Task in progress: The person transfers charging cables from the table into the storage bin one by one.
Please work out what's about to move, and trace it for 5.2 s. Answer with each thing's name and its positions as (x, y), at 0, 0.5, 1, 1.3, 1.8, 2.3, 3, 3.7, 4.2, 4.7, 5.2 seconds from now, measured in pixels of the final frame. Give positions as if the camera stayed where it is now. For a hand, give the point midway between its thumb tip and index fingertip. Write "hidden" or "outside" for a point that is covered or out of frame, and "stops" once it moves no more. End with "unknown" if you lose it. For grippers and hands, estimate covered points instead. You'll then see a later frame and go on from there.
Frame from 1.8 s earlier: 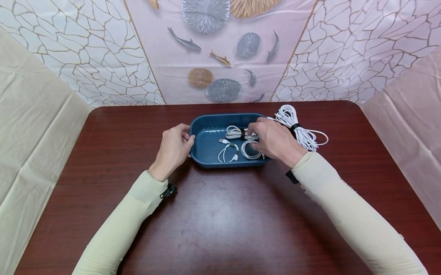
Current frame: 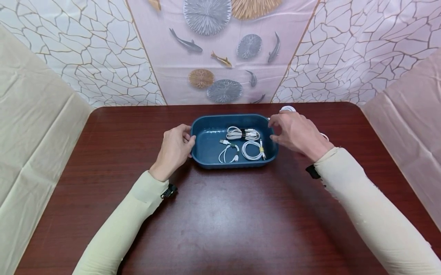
right hand: (274, 132) (277, 131) (279, 129) (282, 128) (285, 126) (287, 125) (291, 124) (293, 123) (295, 123) stops

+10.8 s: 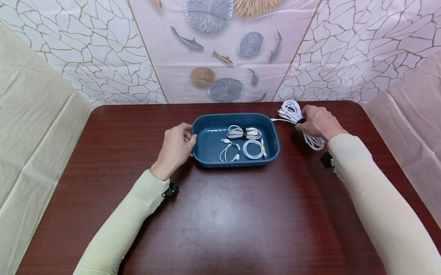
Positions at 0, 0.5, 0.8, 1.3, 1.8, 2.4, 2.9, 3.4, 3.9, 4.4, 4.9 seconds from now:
large white cable bundle with black strap: (302, 122) (303, 121) (304, 120) (305, 119) (305, 118) (306, 117) (307, 114) (309, 113) (310, 111) (311, 110) (312, 107)
right hand: (302, 120) (304, 119) (304, 119) (305, 117) (306, 116) (306, 115) (308, 112) (309, 112) (310, 110) (311, 108) (312, 105)

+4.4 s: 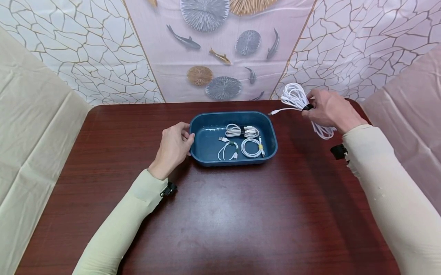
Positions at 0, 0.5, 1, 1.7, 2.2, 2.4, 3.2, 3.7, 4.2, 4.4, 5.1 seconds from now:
large white cable bundle with black strap: (309, 108) (310, 105) (310, 104) (308, 105) (307, 104) (306, 104) (300, 104) (296, 105) (291, 106) (290, 107) (284, 107)
right hand: (308, 106) (309, 103) (309, 102) (308, 102) (307, 102) (306, 103) (300, 101) (295, 101) (291, 103) (289, 104) (283, 105)

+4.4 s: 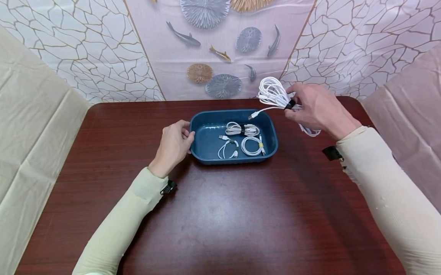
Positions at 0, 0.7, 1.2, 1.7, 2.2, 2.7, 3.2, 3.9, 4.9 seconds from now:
large white cable bundle with black strap: (291, 105) (285, 105) (280, 105) (275, 106) (272, 108) (267, 109) (261, 112) (254, 115) (244, 121)
right hand: (290, 102) (283, 103) (278, 103) (274, 105) (270, 107) (267, 107) (261, 111) (254, 114) (243, 119)

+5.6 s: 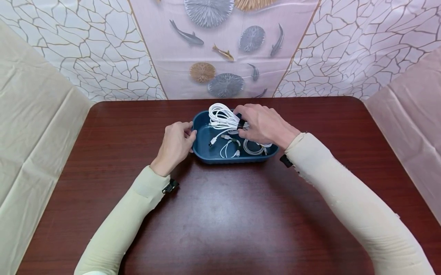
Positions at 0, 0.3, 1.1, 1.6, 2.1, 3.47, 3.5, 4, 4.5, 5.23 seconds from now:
large white cable bundle with black strap: (241, 124) (239, 125) (237, 130) (236, 133) (234, 136) (233, 140) stops
right hand: (240, 123) (239, 124) (236, 128) (235, 131) (233, 135) (232, 139) stops

